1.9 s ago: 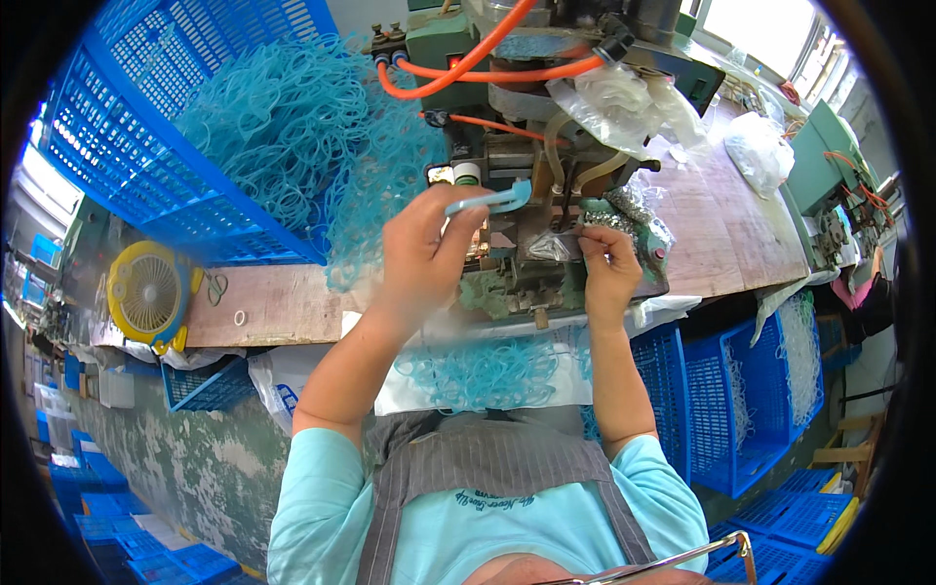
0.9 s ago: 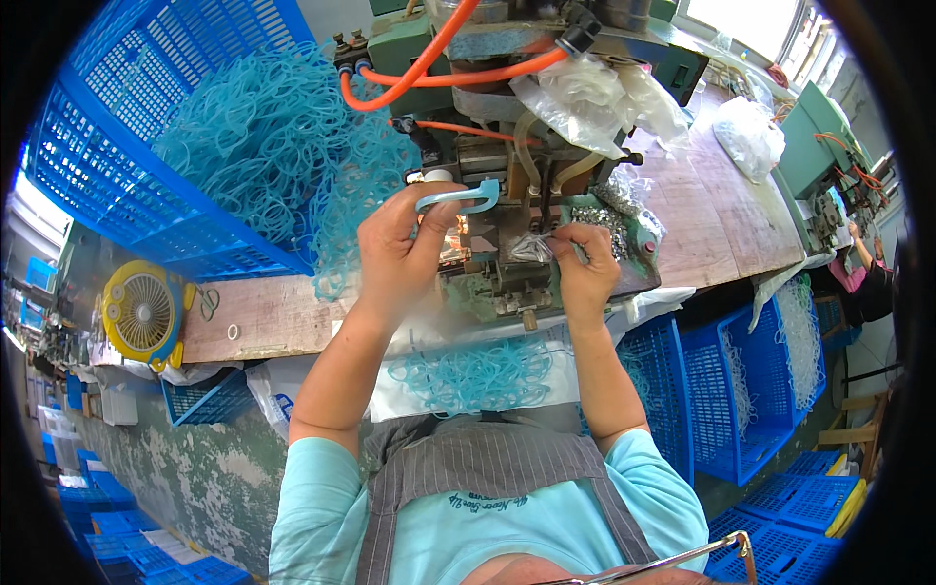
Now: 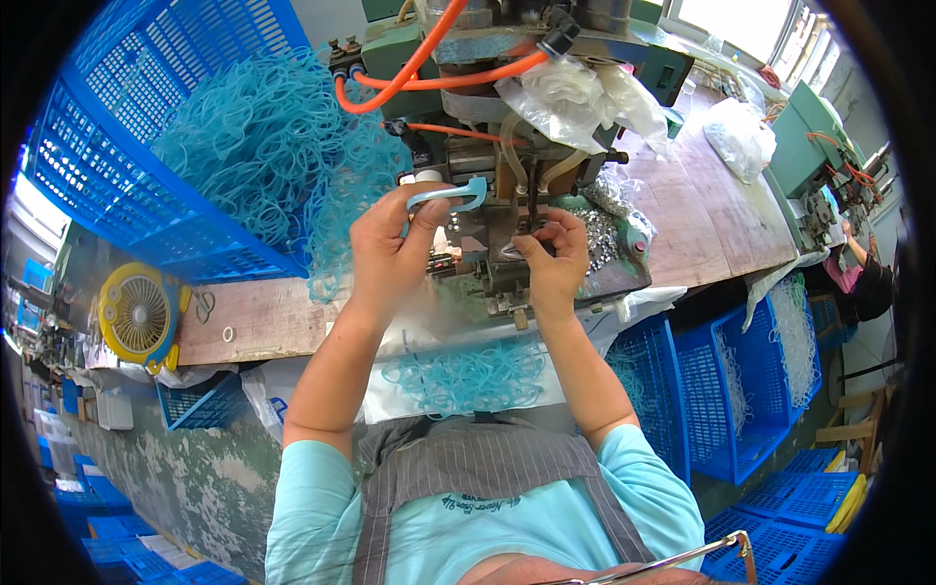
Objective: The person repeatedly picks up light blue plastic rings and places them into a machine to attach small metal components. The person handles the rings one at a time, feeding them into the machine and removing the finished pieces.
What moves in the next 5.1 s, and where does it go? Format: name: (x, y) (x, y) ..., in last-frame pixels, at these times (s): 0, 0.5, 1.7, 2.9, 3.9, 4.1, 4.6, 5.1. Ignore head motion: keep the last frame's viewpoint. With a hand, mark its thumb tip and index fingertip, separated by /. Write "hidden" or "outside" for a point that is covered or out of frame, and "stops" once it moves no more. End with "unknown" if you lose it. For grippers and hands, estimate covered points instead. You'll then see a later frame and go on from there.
light blue plastic eyeglass frame: (448, 193) (510, 300) (521, 306) (521, 306) hidden hidden hidden hidden
light blue plastic eyeglass frame: hidden hidden hidden (459, 281) (534, 301) stops
left hand: (443, 202)/(449, 189) (521, 321)/(524, 304) (339, 207)/(323, 207) (447, 261)/(446, 250) (494, 311)/(491, 288) (396, 277)/(384, 270) (347, 267)/(349, 267) (356, 264)/(365, 273)
right hand: (516, 239)/(545, 212) (531, 234)/(551, 208) (610, 235)/(613, 237) (528, 239)/(553, 207) (603, 240)/(605, 235) (606, 238)/(608, 234) (607, 241)/(608, 237) (572, 240)/(570, 233)

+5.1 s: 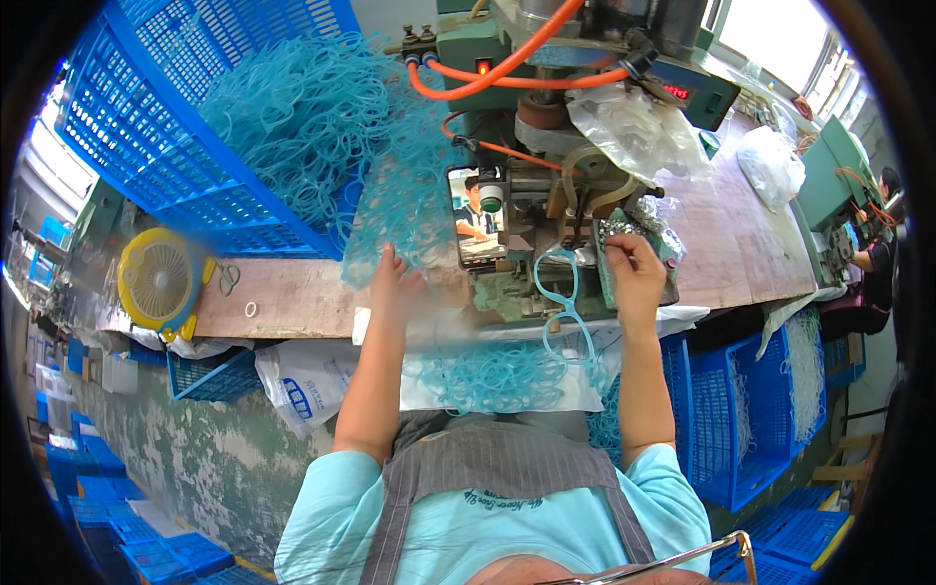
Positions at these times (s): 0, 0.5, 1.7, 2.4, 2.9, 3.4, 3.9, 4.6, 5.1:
light blue plastic eyeglass frame: hidden (426, 267) (569, 306) (567, 308) (567, 308) (567, 308) hidden hidden hidden
light blue plastic eyeglass frame: hidden hidden hidden hidden (378, 188) (567, 294) (509, 190) (569, 305) (563, 307)
left hand: (390, 253)/(398, 262) (413, 256)/(419, 256) (557, 317)/(578, 312) (397, 229)/(407, 222) (371, 198)/(367, 207) (561, 318)/(572, 297) (504, 216)/(513, 207) (565, 325)/(577, 310) (411, 215)/(397, 209)
right hand: (610, 250)/(608, 243) (572, 242)/(596, 222) (627, 256)/(637, 249) (644, 248)/(644, 242) (635, 251)/(633, 244) (584, 254)/(599, 237) (569, 238)/(598, 215) (625, 259)/(632, 254) (640, 251)/(642, 248)

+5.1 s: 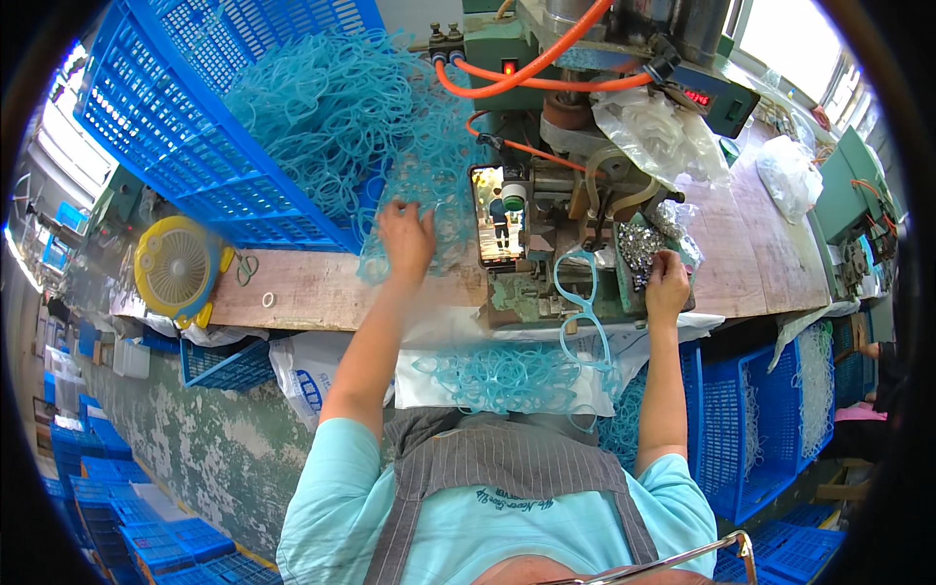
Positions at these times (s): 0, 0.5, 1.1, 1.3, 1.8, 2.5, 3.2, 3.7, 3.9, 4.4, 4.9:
light blue plastic eyeglass frame: hidden hidden (384, 177) (365, 173) (572, 303) (583, 306) (582, 308) (582, 308) (582, 308) hidden hidden
light blue plastic eyeglass frame: hidden hidden hidden hidden hidden hidden hidden (535, 278) (574, 299) (584, 304) (587, 307)
left hand: (432, 212)/(419, 206) (400, 213)/(404, 210) (394, 191)/(361, 174) (378, 171)/(346, 170) (561, 317)/(576, 307) (564, 327)/(579, 309) (387, 233)/(390, 235) (534, 286)/(539, 269) (579, 325)/(588, 300) (586, 338)/(597, 313) (587, 333)/(598, 313)
right hand: (658, 256)/(660, 254) (660, 259)/(659, 253) (597, 259)/(611, 241) (593, 251)/(613, 232) (614, 242)/(631, 227) (654, 257)/(660, 256) (663, 259)/(664, 255) (623, 253)/(628, 242) (598, 258)/(616, 241) (609, 241)/(629, 225) (647, 259)/(651, 256)

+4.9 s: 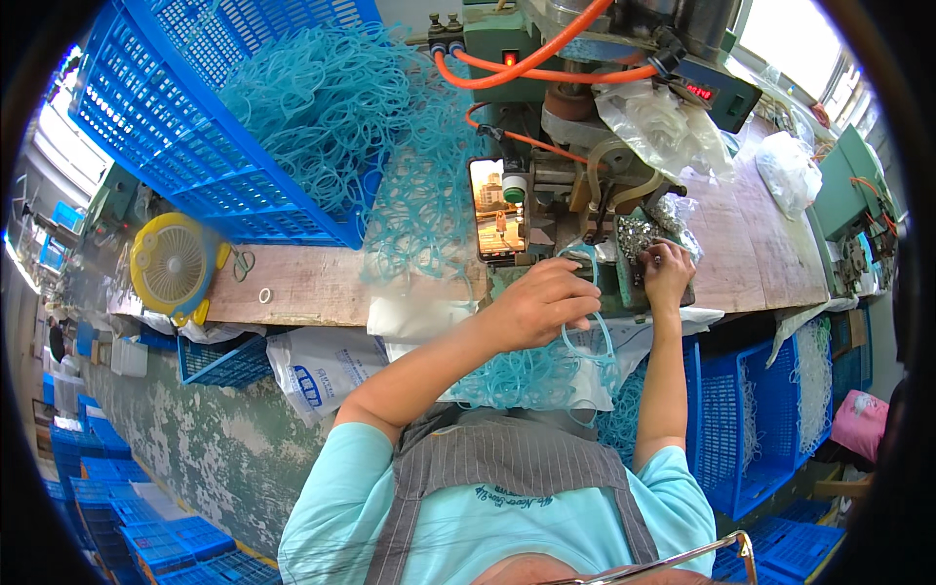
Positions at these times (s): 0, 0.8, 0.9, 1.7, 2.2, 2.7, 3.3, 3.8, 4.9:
light blue plastic eyeglass frame: hidden hidden (387, 237) (572, 295) (581, 299) (588, 303) (584, 302) (584, 302) hidden
light blue plastic eyeglass frame: hidden hidden hidden hidden hidden hidden hidden (415, 223) (586, 300)
left hand: (588, 327)/(598, 308) (389, 264)/(397, 257) (398, 255)/(403, 247) (578, 322)/(591, 297) (586, 331)/(598, 308) (583, 327)/(595, 305) (386, 249)/(392, 247) (419, 221)/(412, 216) (587, 331)/(598, 305)
right hand: (646, 253)/(651, 250) (656, 251)/(656, 250) (656, 251)/(655, 249) (599, 244)/(618, 228) (633, 231)/(650, 219) (648, 252)/(654, 252) (656, 253)/(659, 251) (647, 249)/(648, 241) (659, 240)/(670, 232)

